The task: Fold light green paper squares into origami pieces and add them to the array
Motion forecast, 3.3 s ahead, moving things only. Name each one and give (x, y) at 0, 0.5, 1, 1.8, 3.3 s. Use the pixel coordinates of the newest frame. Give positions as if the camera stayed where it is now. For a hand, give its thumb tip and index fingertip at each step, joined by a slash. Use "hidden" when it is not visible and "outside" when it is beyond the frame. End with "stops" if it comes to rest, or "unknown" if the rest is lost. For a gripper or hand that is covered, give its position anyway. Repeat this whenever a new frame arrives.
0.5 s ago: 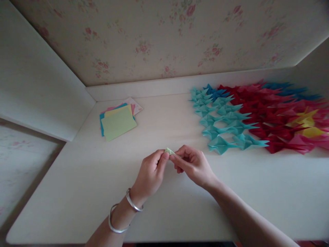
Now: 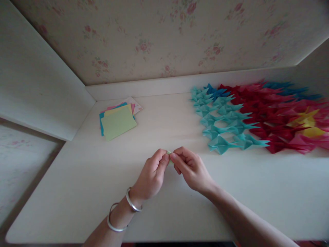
left hand: (170, 155)/(169, 166) (169, 154)/(173, 159) (164, 151)/(167, 149) (164, 151)/(164, 152) (164, 150)/(164, 151)
right hand: (171, 154)/(174, 164) (175, 150)/(175, 156) (175, 149)/(173, 151) (175, 152)/(171, 149) (175, 151)/(171, 154)

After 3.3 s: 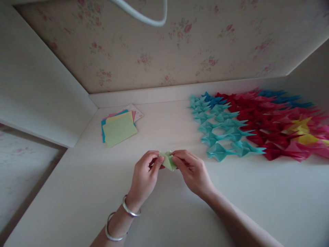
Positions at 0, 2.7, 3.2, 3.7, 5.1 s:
small light green origami piece: (169, 161) (178, 101) stops
light green paper square: (120, 130) (120, 130) (120, 130) (117, 128) (168, 155)
left hand: (163, 158)/(164, 158) (141, 126)/(143, 121) (118, 145)/(119, 140) (109, 142)/(111, 141) (154, 168)/(154, 167)

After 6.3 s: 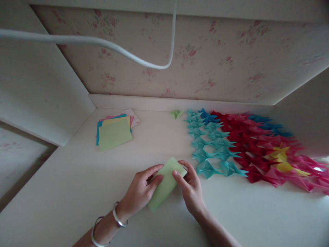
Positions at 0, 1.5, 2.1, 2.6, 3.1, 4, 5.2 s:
light green paper square: (166, 183) (170, 185) (169, 191) (169, 191) (170, 191) (168, 185) (168, 186)
left hand: (163, 178)/(166, 167) (166, 182)/(168, 166) (165, 184)/(168, 166) (166, 185)/(168, 167) (165, 185)/(167, 166) (162, 181)/(164, 165) (161, 181)/(164, 165)
right hand: (175, 170)/(178, 164) (179, 169)/(179, 168) (179, 167)/(177, 165) (179, 167)/(176, 167) (182, 166)/(178, 167) (183, 167)/(179, 175) (175, 170)/(174, 187)

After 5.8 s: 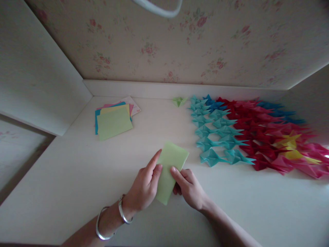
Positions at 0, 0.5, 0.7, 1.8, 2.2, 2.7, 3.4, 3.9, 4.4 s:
light green paper square: (170, 172) (168, 168) (167, 168) (171, 160) (173, 159) (166, 169) (166, 171) (165, 180) (164, 178)
left hand: (161, 166)/(162, 151) (160, 163)/(161, 149) (159, 162)/(159, 149) (161, 163)/(161, 172) (164, 172)/(168, 174) (160, 165)/(160, 152) (162, 164)/(164, 155) (162, 165)/(165, 164) (161, 162)/(162, 164)
right hand: (171, 166)/(174, 190) (166, 173)/(171, 200) (164, 176)/(170, 205) (179, 162)/(173, 171) (184, 167)/(177, 176) (177, 169)/(176, 174) (176, 166)/(170, 166) (174, 168)/(170, 166) (175, 165)/(171, 164)

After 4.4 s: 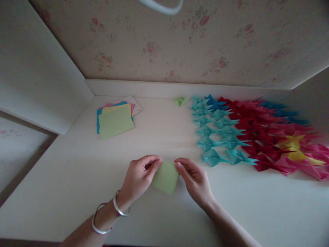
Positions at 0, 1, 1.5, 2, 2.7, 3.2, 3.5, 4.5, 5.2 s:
light green paper square: (166, 177) (166, 177) (162, 173) (166, 178) (171, 182) (176, 157) (172, 157) (176, 165) (164, 161)
left hand: (162, 161)/(164, 163) (162, 162)/(165, 166) (156, 159)/(158, 167) (162, 163)/(164, 169) (165, 165)/(154, 179) (159, 156)/(169, 162) (160, 156)/(175, 161) (154, 153)/(169, 155) (161, 161)/(160, 182)
right hand: (176, 164)/(173, 164) (173, 167)/(176, 182) (170, 172)/(167, 189) (176, 165)/(174, 180) (178, 163)/(178, 176) (192, 155)/(185, 159) (185, 165)/(178, 160) (178, 163)/(177, 164) (181, 167)/(187, 153)

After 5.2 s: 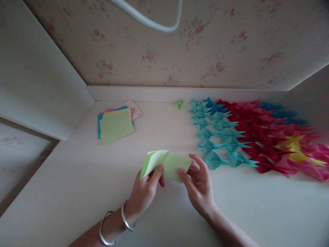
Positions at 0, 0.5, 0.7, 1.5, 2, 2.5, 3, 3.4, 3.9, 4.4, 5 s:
light green paper square: (166, 165) (160, 159) (161, 159) (166, 158) (168, 156) stops
left hand: (162, 165)/(162, 186) (158, 159)/(157, 174) (159, 160)/(158, 171) (167, 166)/(169, 169) (169, 174)/(171, 173) (169, 173)/(171, 173) (169, 173)/(170, 167) (169, 171)/(157, 152) (169, 168)/(154, 153) (168, 168)/(168, 167) (166, 167)/(166, 172)
right hand: (182, 170)/(188, 156) (177, 183)/(171, 168) (176, 182)/(169, 172) (182, 166)/(181, 171) (184, 164)/(182, 168) (183, 165)/(182, 168) (183, 164)/(185, 163) (183, 163)/(187, 162) (183, 163)/(186, 162) (183, 164)/(186, 163) (182, 163)/(184, 164)

